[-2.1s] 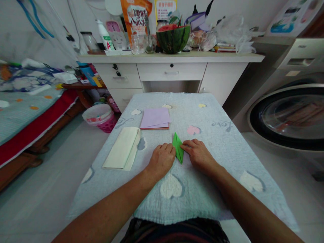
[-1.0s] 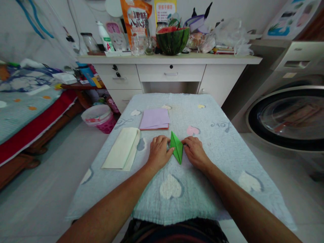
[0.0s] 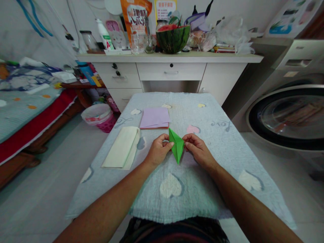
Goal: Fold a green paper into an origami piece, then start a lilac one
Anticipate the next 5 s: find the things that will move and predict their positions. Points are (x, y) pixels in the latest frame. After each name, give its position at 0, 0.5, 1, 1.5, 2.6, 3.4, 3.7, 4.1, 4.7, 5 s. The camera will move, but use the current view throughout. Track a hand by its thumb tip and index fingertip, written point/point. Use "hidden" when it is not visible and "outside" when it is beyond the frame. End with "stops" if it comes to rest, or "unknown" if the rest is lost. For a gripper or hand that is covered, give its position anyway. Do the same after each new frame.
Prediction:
folded green origami paper: (177, 145) (176, 145) (179, 143) (180, 143) (181, 143) (182, 144) (182, 145) (182, 146) stops
left hand: (176, 143)/(172, 141) (176, 145)/(175, 143) (176, 152)/(179, 147) (180, 152)/(179, 145) (180, 152)/(179, 147) (178, 152)/(181, 147) stops
right hand: (185, 143)/(183, 141) (181, 147)/(181, 144) (183, 145)/(184, 144) (183, 144)/(185, 142) (182, 154)/(179, 147) (186, 154)/(179, 146) (187, 155)/(178, 146) (185, 154)/(179, 146) (183, 150)/(179, 146) (184, 149)/(181, 144)

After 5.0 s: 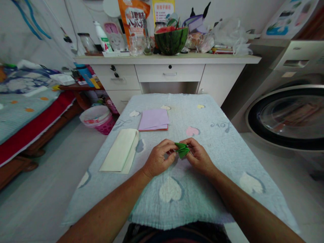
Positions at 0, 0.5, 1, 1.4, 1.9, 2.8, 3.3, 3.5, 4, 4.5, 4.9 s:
folded green origami paper: (182, 150) (184, 150) (184, 151) (179, 145) (179, 148) (179, 147) (179, 145) (178, 144) (177, 147) stops
left hand: (175, 154)/(180, 150) (177, 156)/(181, 150) (175, 152)/(180, 149) (174, 148)/(175, 148) (179, 153)/(176, 141) (177, 149)/(177, 150) (179, 154)/(178, 147) stops
right hand: (184, 152)/(180, 147) (183, 152)/(181, 146) (186, 153)/(181, 149) (180, 158)/(177, 146) (179, 152)/(180, 153) (181, 150)/(181, 152) (182, 150)/(185, 142) (183, 150)/(184, 145) (185, 151)/(182, 152) (182, 152)/(182, 153) (181, 152)/(182, 151)

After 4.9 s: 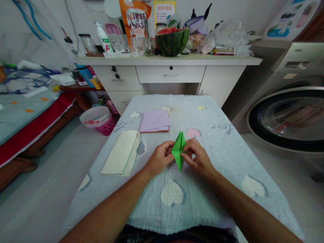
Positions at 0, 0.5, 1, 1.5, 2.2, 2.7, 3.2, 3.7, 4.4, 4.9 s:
left hand: (181, 156)/(180, 147) (179, 156)/(175, 140) (178, 155)/(175, 144) (177, 156)/(175, 143) (177, 155)/(173, 142) (177, 157)/(177, 148) (176, 155)/(179, 149) (177, 154)/(180, 148) (177, 153)/(179, 153) (178, 154)/(177, 152)
right hand: (182, 155)/(184, 153) (182, 154)/(187, 140) (183, 154)/(184, 150) (183, 155)/(183, 143) (184, 155)/(182, 151) (183, 154)/(180, 148) (182, 155)/(179, 146) (182, 154)/(180, 151) (183, 156)/(181, 156) (183, 152)/(183, 151)

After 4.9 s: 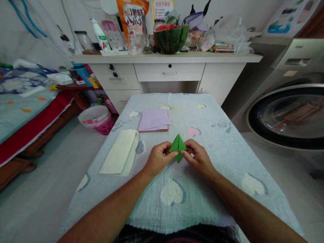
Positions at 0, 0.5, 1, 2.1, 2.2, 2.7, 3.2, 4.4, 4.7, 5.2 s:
folded green origami paper: (178, 146) (177, 146) (177, 145) (182, 145) (182, 145) (182, 148) (180, 150) (182, 157) (180, 156) (181, 153)
left hand: (177, 153)/(176, 151) (177, 152)/(176, 149) (177, 151)/(175, 148) (181, 156)/(180, 149) (181, 156)/(180, 149) (176, 152)/(179, 150) (178, 153)/(174, 140) (182, 156)/(179, 159) (179, 151)/(180, 151) (179, 153)/(176, 151)
right hand: (182, 151)/(182, 151) (181, 150)/(185, 148) (182, 150)/(184, 148) (179, 157)/(180, 151) (180, 156)/(180, 151) (184, 153)/(181, 153) (183, 154)/(181, 155) (183, 148)/(185, 151) (185, 147)/(185, 139) (187, 145)/(189, 145)

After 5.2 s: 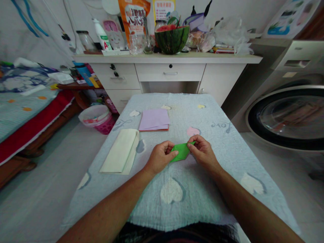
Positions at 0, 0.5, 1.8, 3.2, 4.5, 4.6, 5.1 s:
left hand: (179, 152)/(177, 150) (177, 153)/(176, 151) (173, 148)/(168, 131) (176, 159)/(178, 157) (176, 162)/(179, 157) stops
right hand: (187, 145)/(189, 144) (182, 153)/(182, 155) (182, 150)/(181, 145) (180, 154)/(174, 148) (184, 158)/(175, 144) (184, 156)/(175, 144) (183, 154)/(177, 139)

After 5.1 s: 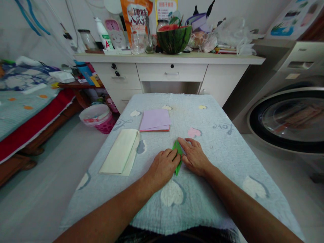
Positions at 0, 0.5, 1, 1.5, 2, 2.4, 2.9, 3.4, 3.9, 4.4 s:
left hand: (177, 162)/(179, 158) (177, 163)/(180, 158) (177, 163)/(181, 158) (176, 157)/(179, 154) (175, 156)/(179, 155) (174, 154)/(178, 154) (173, 155)/(175, 152) (174, 153)/(170, 147) (177, 155)/(174, 150) (180, 152)/(178, 159)
right hand: (184, 155)/(178, 140) (182, 155)/(175, 144) (180, 152)/(177, 139) (180, 155)/(177, 151) (174, 166)/(176, 150) (172, 174)/(176, 150) (176, 161)/(180, 149) (173, 168)/(179, 144) (181, 151)/(181, 144) (182, 150)/(183, 152)

